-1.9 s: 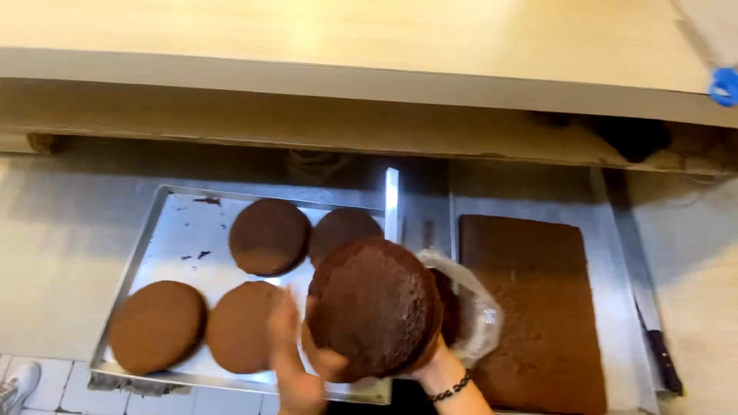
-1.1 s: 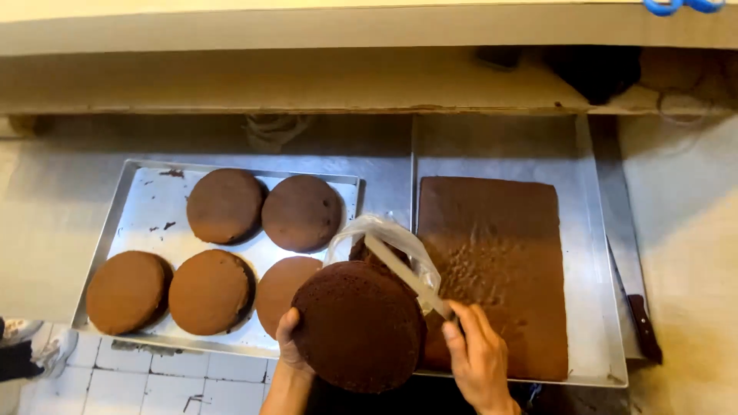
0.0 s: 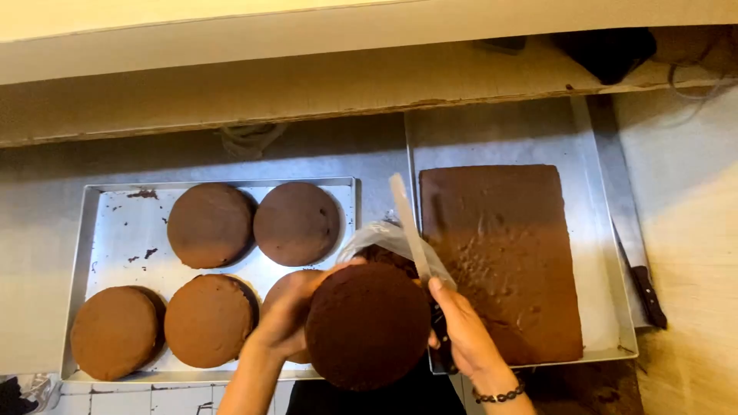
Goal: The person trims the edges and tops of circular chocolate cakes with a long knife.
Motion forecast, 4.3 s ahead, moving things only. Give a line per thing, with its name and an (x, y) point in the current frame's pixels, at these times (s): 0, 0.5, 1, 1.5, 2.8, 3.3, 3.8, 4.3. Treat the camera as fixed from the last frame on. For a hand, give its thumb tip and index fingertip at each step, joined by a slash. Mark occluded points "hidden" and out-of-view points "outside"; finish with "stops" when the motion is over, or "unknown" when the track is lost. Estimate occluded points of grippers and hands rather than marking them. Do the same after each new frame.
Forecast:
long serrated knife with black handle: (422, 267) (412, 310) (419, 326) (399, 320) (406, 312) (413, 319) (380, 292) (406, 284)
round chocolate cake: (368, 326) (318, 328) (343, 346) (356, 364) (335, 333) (345, 350) (354, 355) (341, 319)
left hand: (302, 280)/(358, 267) (245, 309)/(302, 274) (289, 297)/(326, 281) (308, 297)/(347, 301) (268, 301)/(302, 277) (285, 299)/(324, 290) (319, 291)/(343, 296) (256, 330)/(317, 292)
right hand: (432, 285)/(412, 293) (434, 323)/(435, 303) (437, 331)/(436, 311) (435, 332)/(429, 311) (427, 323)/(428, 300) (431, 324)/(432, 305) (410, 309)/(411, 292) (412, 303)/(392, 309)

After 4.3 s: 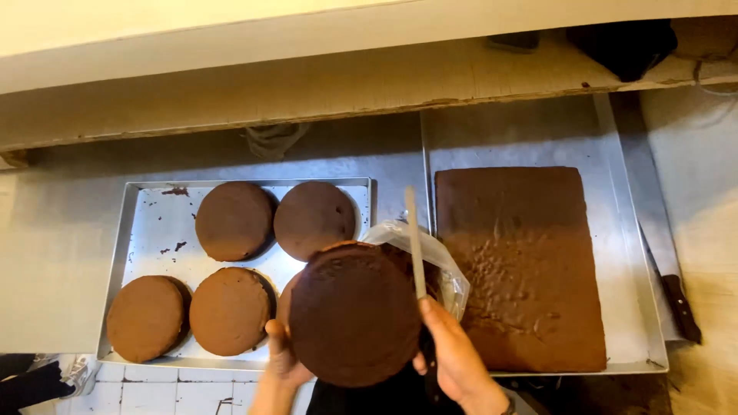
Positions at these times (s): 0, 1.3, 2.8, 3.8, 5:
long serrated knife with black handle: (420, 282) (401, 300) (409, 302) (429, 302) (150, 195)
round chocolate cake: (354, 314) (356, 359) (367, 346) (377, 352) (143, 230)
left hand: (272, 319)/(331, 287) (322, 293)/(356, 299) (296, 302)/(348, 294) (322, 300)/(359, 301) (122, 256)/(106, 240)
right hand: (425, 301)/(405, 307) (439, 328)/(442, 309) (440, 311)/(439, 291) (431, 308)/(435, 302) (155, 205)/(173, 210)

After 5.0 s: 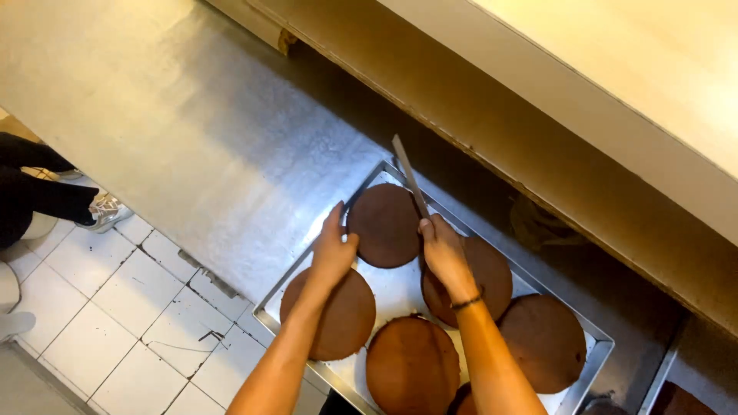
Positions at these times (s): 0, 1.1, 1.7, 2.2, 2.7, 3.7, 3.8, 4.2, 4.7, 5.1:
long serrated knife with black handle: (420, 202) (552, 412) outside outside (485, 375) outside outside outside outside outside
round chocolate cake: (329, 314) (329, 314) (329, 314) (323, 298) (359, 318) outside outside outside outside outside
left hand: (352, 236)/(339, 204) (429, 309)/(419, 280) (305, 336)/(303, 321) (297, 285)/(284, 268) (345, 338)/(340, 285) outside outside outside outside outside
right hand: (425, 219)/(425, 228) outside outside outside outside/(478, 408) outside outside outside outside outside

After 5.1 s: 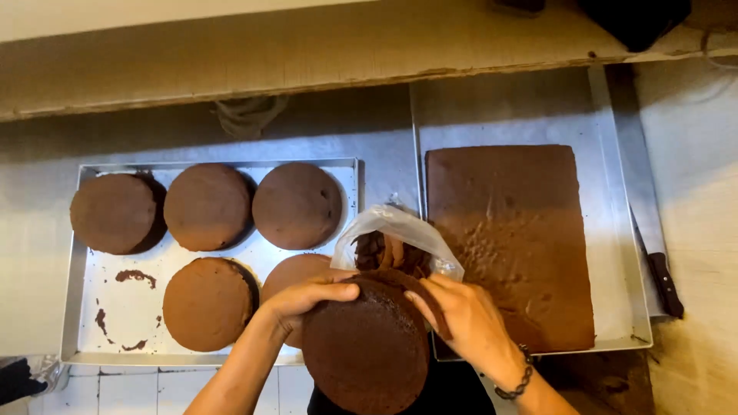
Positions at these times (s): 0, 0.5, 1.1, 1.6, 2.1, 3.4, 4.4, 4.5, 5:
long serrated knife with black handle: (401, 284) (406, 279) (433, 318) (376, 287) (420, 275) (417, 307) (437, 307) (431, 305) (401, 292)
round chocolate cake: (366, 344) (353, 325) (365, 348) (373, 350) (356, 315) (369, 355) (342, 318) (351, 322) (364, 338)
left hand: (351, 285)/(376, 290) (284, 323)/(334, 298) (298, 312)/(341, 297) (330, 297)/(363, 295) (283, 316)/(333, 283) (323, 302)/(359, 293) (273, 316)/(314, 277) (282, 315)/(323, 281) (297, 310)/(339, 288)
right hand: (410, 301)/(414, 291) (420, 309)/(420, 303) (463, 331)/(464, 315) (420, 304)/(421, 288) (427, 305)/(419, 302) (456, 320)/(455, 304) (461, 321)/(467, 306) (447, 315)/(452, 300) (432, 303)/(431, 283)

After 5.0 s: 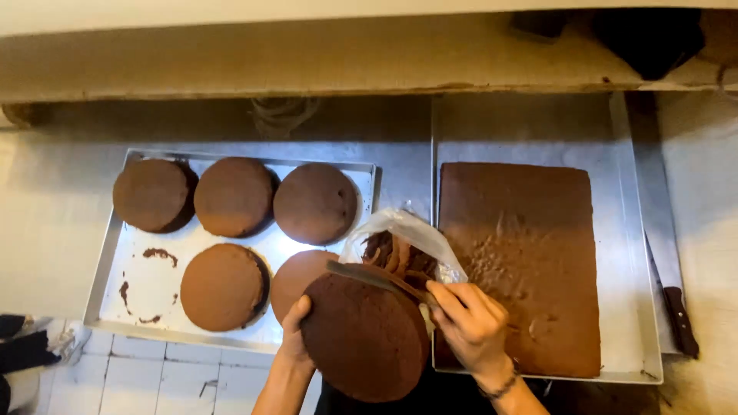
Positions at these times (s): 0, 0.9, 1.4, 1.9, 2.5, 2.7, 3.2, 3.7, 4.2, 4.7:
long serrated knife with black handle: (404, 289) (420, 308) (450, 255) (268, 237) (176, 156) (189, 168) (230, 175) (297, 234) (309, 259) (358, 230)
round chocolate cake: (364, 334) (372, 350) (388, 303) (212, 260) (136, 190) (141, 192) (137, 197) stops
round chocolate cake: (224, 287) (224, 287) (224, 287) (224, 287) (224, 287) (224, 287) (224, 287) (224, 287) (207, 304) (360, 299)
left hand: (304, 298)/(345, 284) (343, 300)/(379, 288) (329, 274)/(367, 262) (150, 288)/(174, 265) (108, 230)/(121, 224) (104, 219)/(108, 212) (111, 240)/(130, 230) (198, 281)/(216, 241) (187, 342)/(171, 288) (295, 319)/(335, 287)
right hand: (433, 303)/(433, 282) (450, 318)/(450, 302) (441, 288)/(430, 291) (246, 235)/(255, 233) (162, 169)/(182, 170) (175, 180)/(194, 177) (228, 189)/(232, 187) (307, 266)/(307, 263) (310, 276)/(295, 272) (393, 287)/(379, 260)

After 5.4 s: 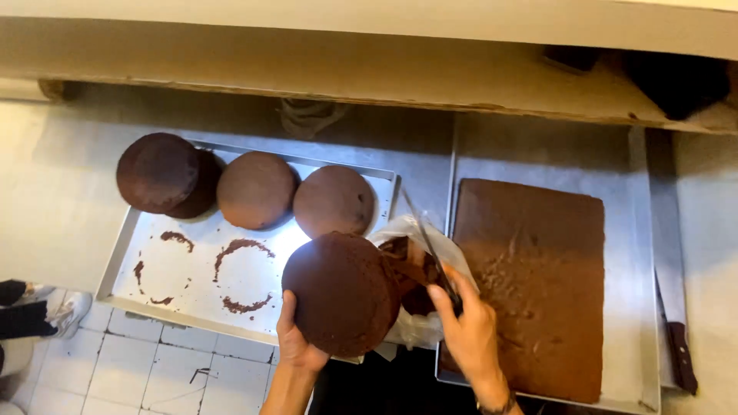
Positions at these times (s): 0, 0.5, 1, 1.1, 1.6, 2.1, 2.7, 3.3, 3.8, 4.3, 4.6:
long serrated knife with black handle: (436, 261) (439, 303) (438, 314) (413, 299) (413, 275) (419, 287) (433, 323) (422, 302) (427, 282) (424, 297) (428, 305)
round chocolate cake: (341, 294) (368, 314) (374, 340) (384, 347) (385, 353) (351, 310) (364, 339) (365, 345) (383, 332) (340, 309) (339, 306)
left hand: (289, 291)/(319, 274) (308, 297)/(349, 283) (321, 293)/(355, 287) (339, 298)/(369, 290) (366, 300)/(391, 295) (290, 299)/(337, 279) (304, 300)/(344, 289) (325, 289)/(360, 288) (342, 272)/(373, 281) (276, 287)/(326, 269) (280, 286)/(308, 265)
right hand: (434, 286)/(441, 265) (457, 317)/(461, 304) (463, 330)/(463, 310) (451, 321)/(449, 300) (428, 300)/(433, 308) (433, 299)/(430, 294) (455, 331)/(458, 317) (451, 321)/(450, 307) (440, 286)/(416, 302) (442, 275)/(416, 304) (437, 273)/(417, 307)

